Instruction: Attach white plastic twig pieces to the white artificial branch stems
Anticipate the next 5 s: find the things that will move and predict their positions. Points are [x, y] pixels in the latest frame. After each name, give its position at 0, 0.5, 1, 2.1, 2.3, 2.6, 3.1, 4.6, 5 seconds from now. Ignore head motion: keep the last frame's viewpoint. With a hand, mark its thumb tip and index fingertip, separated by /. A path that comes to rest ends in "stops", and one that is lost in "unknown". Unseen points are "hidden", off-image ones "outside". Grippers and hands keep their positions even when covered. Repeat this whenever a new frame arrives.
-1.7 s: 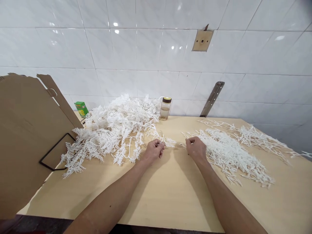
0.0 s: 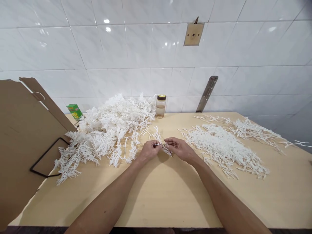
left hand: [163, 145]/[160, 149] [162, 143]/[161, 146] [161, 139]/[158, 143] [166, 144]/[161, 145] [166, 144]/[162, 146] [164, 143]/[160, 147] stops
right hand: [166, 145]/[164, 142] [166, 149]/[168, 149] [168, 143]/[168, 145] [165, 142]/[168, 142] [165, 142]/[168, 142] [165, 144]/[167, 143] [165, 144]/[164, 144] [180, 139]/[179, 139] [173, 138]/[171, 138]

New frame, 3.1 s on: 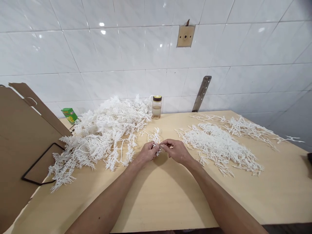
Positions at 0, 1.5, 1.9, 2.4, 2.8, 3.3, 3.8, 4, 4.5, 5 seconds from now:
right hand: [162, 145]/[160, 146] [177, 139]/[176, 140] [170, 139]/[168, 140] [162, 145]/[161, 145] [162, 145]/[160, 147] [176, 138]/[175, 137] [161, 146]/[159, 147] [161, 146]/[159, 148] [163, 147]/[164, 150] [168, 141]/[166, 139]

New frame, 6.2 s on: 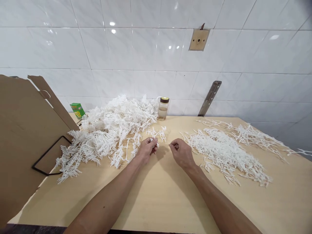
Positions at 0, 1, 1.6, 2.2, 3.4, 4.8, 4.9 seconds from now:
white plastic branch stem: [156, 135] [159, 137] [156, 135] [157, 135] [156, 135] [163, 140] [163, 140]
left hand: [159, 139]/[155, 142] [165, 142]/[159, 147] [160, 138]/[156, 142] [162, 140]/[158, 144] [162, 141]/[156, 146] [166, 143]/[164, 145] [166, 143]/[163, 145]
right hand: [173, 145]/[172, 145] [162, 148]/[164, 152] [164, 146]/[166, 147] [161, 147]/[161, 149] [159, 150]/[163, 155] [196, 134]/[195, 135] [181, 139]/[180, 142]

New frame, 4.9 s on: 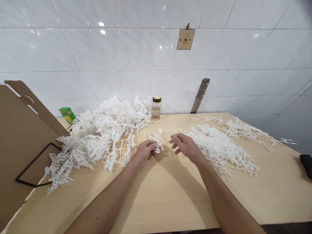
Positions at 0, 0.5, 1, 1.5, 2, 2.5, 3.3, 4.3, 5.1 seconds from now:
white plastic branch stem: [156, 140] [158, 142] [157, 142] [156, 142] [152, 141] [152, 141] [150, 140] stops
left hand: [159, 143]/[157, 145] [162, 148]/[160, 148] [163, 148]/[160, 152] [163, 147]/[159, 152] [160, 144]/[158, 148] [161, 146]/[159, 152] [158, 144]/[157, 150] [159, 145]/[156, 151] [157, 143]/[156, 150]
right hand: [173, 137]/[173, 141] [164, 145]/[164, 146] [163, 145]/[164, 146] [162, 142]/[164, 144] [162, 144]/[162, 148] [163, 144]/[163, 148] [180, 140]/[177, 139] [164, 144]/[163, 146] [159, 143]/[160, 148]

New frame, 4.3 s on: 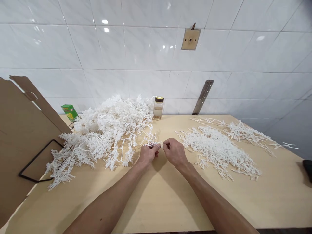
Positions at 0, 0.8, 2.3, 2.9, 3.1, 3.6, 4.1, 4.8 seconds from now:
left hand: [161, 145]/[158, 151] [159, 143]/[158, 150] [159, 142]/[157, 147] [160, 145]/[157, 153] [160, 144]/[155, 153] [155, 137]/[157, 142] [155, 137]/[160, 135] [160, 141]/[157, 149]
right hand: [166, 145]/[164, 147] [162, 143]/[162, 148] [161, 144]/[162, 148] [162, 150]/[162, 153] [162, 149]/[163, 151] [185, 139]/[184, 136] [157, 147]/[156, 144] [160, 145]/[163, 152]

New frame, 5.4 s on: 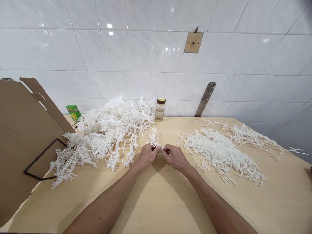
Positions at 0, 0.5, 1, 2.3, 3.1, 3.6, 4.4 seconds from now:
left hand: [162, 147]/[156, 154] [161, 145]/[158, 152] [162, 143]/[158, 151] [160, 148]/[159, 154] [158, 142]/[156, 148] [159, 145]/[157, 153] [158, 145]/[156, 151]
right hand: [163, 151]/[166, 155] [163, 149]/[164, 152] [170, 146]/[169, 148] [161, 154]/[162, 157] [165, 146]/[166, 146] [159, 151]/[161, 155] [186, 142]/[184, 141]

